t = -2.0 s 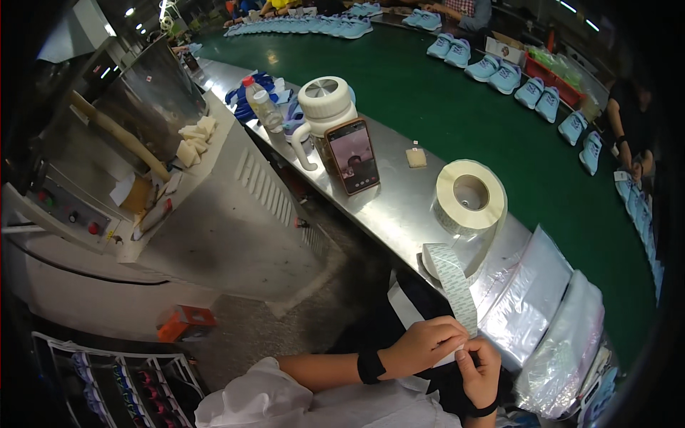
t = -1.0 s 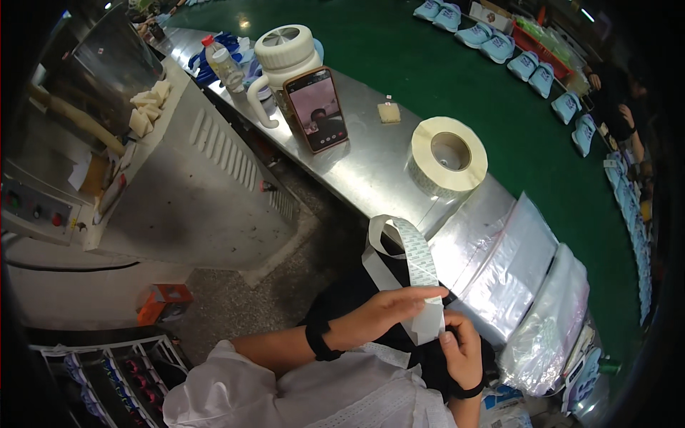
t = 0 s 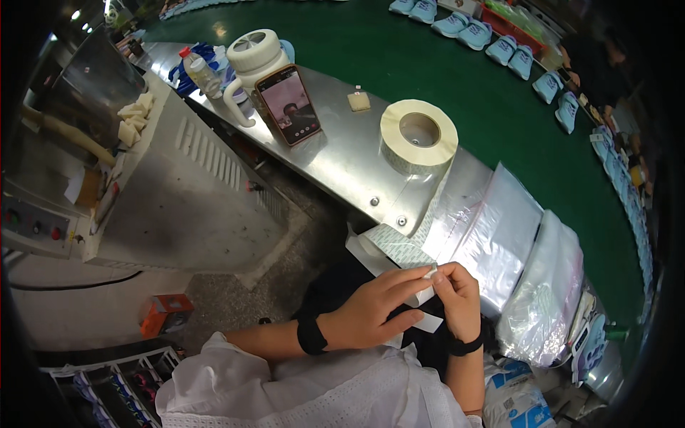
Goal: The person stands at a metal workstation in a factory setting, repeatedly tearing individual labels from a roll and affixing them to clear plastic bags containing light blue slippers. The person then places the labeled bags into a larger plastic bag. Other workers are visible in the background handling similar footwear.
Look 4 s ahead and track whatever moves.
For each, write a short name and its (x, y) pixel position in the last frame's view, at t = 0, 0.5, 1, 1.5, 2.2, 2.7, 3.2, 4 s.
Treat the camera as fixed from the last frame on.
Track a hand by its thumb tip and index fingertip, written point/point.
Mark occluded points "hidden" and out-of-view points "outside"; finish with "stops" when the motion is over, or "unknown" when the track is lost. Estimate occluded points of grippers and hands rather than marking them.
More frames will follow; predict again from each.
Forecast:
strip of labels on a roll: (407, 248) (417, 255) (420, 217) (373, 185) stops
small white label: hidden (421, 278) (463, 254) (506, 249) (504, 239) (502, 231) (493, 231) hidden
small white label: hidden hidden hidden (488, 290) (481, 285) (492, 279) (483, 274) (533, 263)
left hand: (416, 316)/(433, 280) (401, 295)/(419, 273) (418, 294)/(439, 253) (482, 278)/(495, 250) (476, 275)/(485, 244) (485, 267)/(492, 235) (475, 265)/(483, 233) (529, 244)/(517, 275)
right hand: (434, 276)/(431, 277) (430, 285)/(427, 281) (433, 275)/(436, 256) (486, 273)/(494, 277) (483, 269)/(495, 270) (487, 267)/(496, 270) (489, 268)/(491, 271) (517, 276)/(518, 271)

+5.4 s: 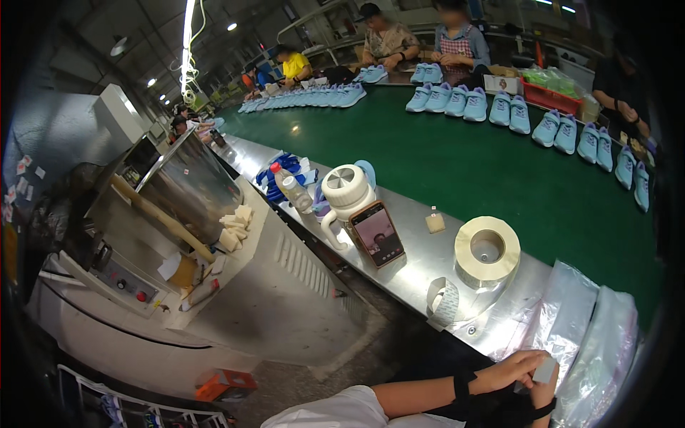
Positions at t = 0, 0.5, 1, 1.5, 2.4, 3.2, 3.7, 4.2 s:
small white label: (545, 370) (539, 356) (545, 354) (538, 347) (532, 336) hidden hidden hidden
clear plastic bag: (559, 319) (601, 347) (598, 354) (595, 361) (595, 361) hidden hidden hidden
clear plastic bag: hidden (562, 323) (562, 323) (560, 320) (557, 328) (554, 325) (599, 359) (599, 362)
left hand: (539, 357)/(546, 366) (534, 348)/(535, 345) (535, 346)/(539, 324) (529, 336)/(540, 325) (536, 324)/(539, 324) (515, 359)/(517, 359) (511, 399)/(527, 382) (527, 427)/(544, 396)
right hand: (536, 362)/(532, 368) (576, 354)/(565, 362) unknown

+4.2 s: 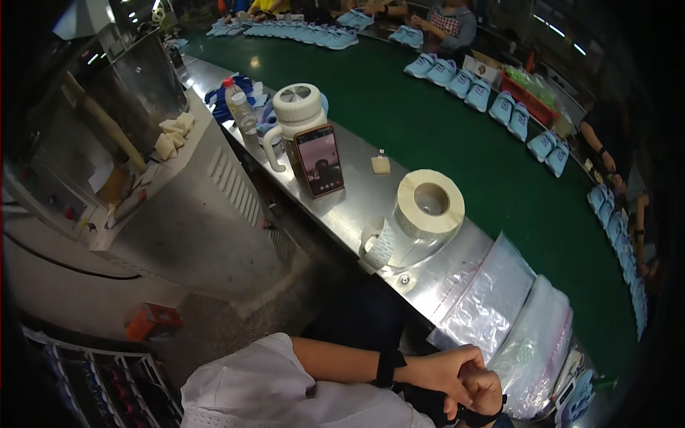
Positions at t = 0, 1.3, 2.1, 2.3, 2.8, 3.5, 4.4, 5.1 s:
strip of labels on a roll: (380, 246) (380, 246) (380, 246) (380, 246) (380, 246) (380, 246) (380, 246) (390, 291)
left hand: (463, 401)/(480, 371) (454, 383)/(470, 356) outside/(466, 424) outside/(471, 426) outside/(472, 427) outside/(474, 424) (366, 288)/(363, 275) (387, 301)/(389, 292)
right hand: (491, 391)/(477, 398) (455, 371)/(465, 385) outside outside outside outside (447, 374)/(464, 389) (404, 323)/(407, 314)

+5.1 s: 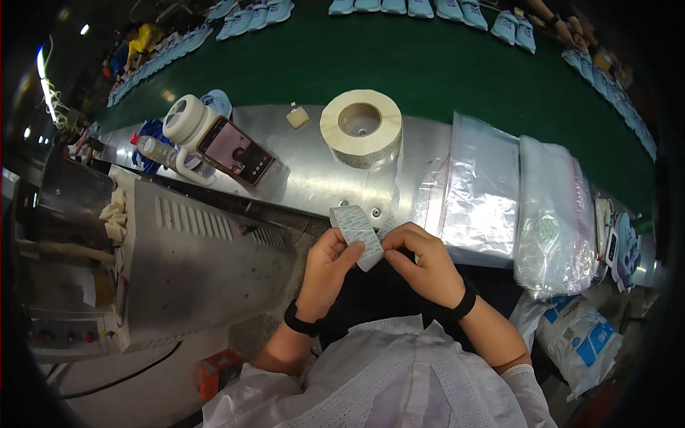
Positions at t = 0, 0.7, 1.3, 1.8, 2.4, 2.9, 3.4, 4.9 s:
strip of labels on a roll: (359, 233) (379, 224) (388, 199) (388, 199) (388, 199) (388, 199) (388, 199) (429, 223)
small white label: hidden (382, 250) (469, 232) (479, 215) (483, 202) hidden hidden hidden
clear plastic bag: (482, 190) (482, 190) (482, 190) (484, 179) (484, 186) (481, 195) (549, 204) (556, 218)
left hand: (361, 245)/(360, 235) (380, 256)/(379, 248) (449, 228)/(452, 204) (466, 215)/(462, 190) (487, 190)/(491, 190) (447, 204)/(456, 209) (430, 245)/(420, 224) (390, 281)/(392, 261)
right hand: (389, 258)/(388, 248) (391, 255)/(393, 249) (469, 234)/(471, 225) (483, 220)/(487, 217) (508, 221)/(508, 219) (473, 248)/(480, 230) (586, 238)/(580, 240) (399, 281)/(402, 275)

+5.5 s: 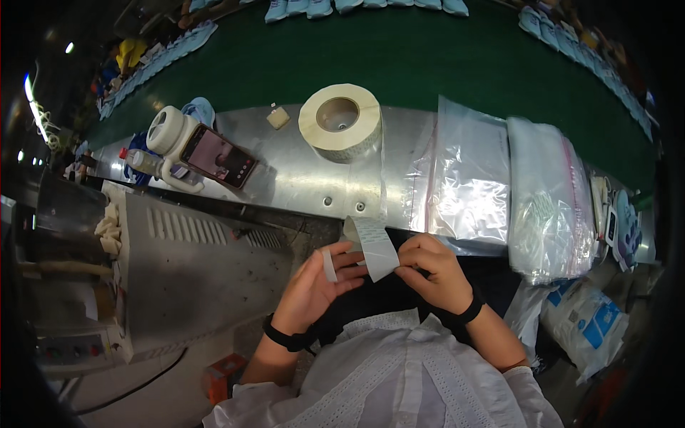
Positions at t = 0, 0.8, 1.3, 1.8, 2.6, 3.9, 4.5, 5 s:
strip of labels on a roll: (374, 244) (380, 227) (392, 203) (351, 186) stops
small white label: (330, 265) hidden hidden (347, 235) (416, 196) (440, 172) (471, 249) (447, 206)
small white label: hidden hidden (373, 246) (356, 201) (433, 169) hidden hidden hidden
clear plastic bag: (471, 177) (471, 177) (471, 177) (471, 177) (472, 162) (475, 174) (472, 171) (555, 204)
left hand: (313, 246)/(347, 242) (373, 296)/(376, 265) (351, 276)/(372, 257) (320, 225)/(352, 201) (398, 190)/(423, 172) (422, 157)/(457, 176) (462, 243)/(454, 224) (433, 235)/(431, 215)
right hand: (399, 273)/(400, 265) (392, 257)/(394, 254) (381, 252)/(384, 254) (430, 250)/(432, 251) (448, 204)/(462, 202) (477, 237)/(479, 208) (463, 189)/(467, 203) (585, 248)/(586, 247)

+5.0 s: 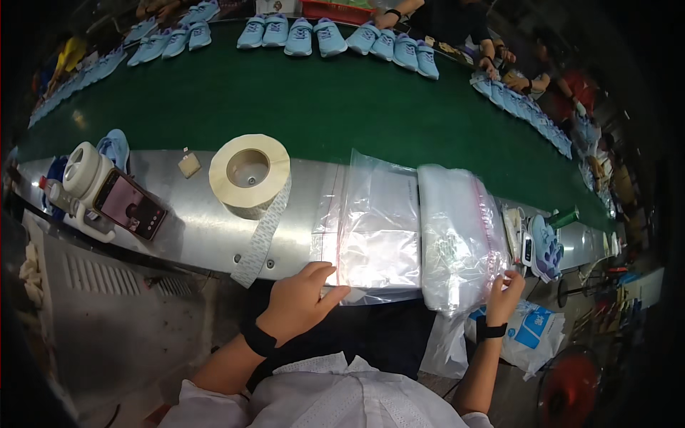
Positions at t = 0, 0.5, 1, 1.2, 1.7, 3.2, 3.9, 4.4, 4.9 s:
strip of labels on a roll: (260, 244) (260, 244) (260, 244) (260, 244) (260, 244) (260, 244) (263, 262) (283, 279) (297, 284)
small white label: (351, 260) (326, 225) (387, 248) hidden hidden hidden hidden hidden hidden
clear plastic bag: (379, 227) (374, 224) (376, 228) (380, 222) (382, 234) (447, 219) (456, 243) (461, 248) (461, 248)
left hand: (339, 291)/(335, 271) (310, 216)/(333, 211) (389, 227)/(393, 227) (395, 210)/(407, 231) (310, 268)/(329, 267) (333, 250)/(320, 258) (252, 291)/(243, 277) (284, 286)/(293, 283) (293, 303)/(278, 283)
right hand: (497, 273)/(499, 272) (363, 253)/(371, 257) (417, 250)/(416, 254) (403, 268)/(403, 258) (353, 298)/(354, 271) (498, 236)/(491, 245) (491, 284)/(495, 279) (303, 344)/(303, 331) (329, 327)/(332, 329)

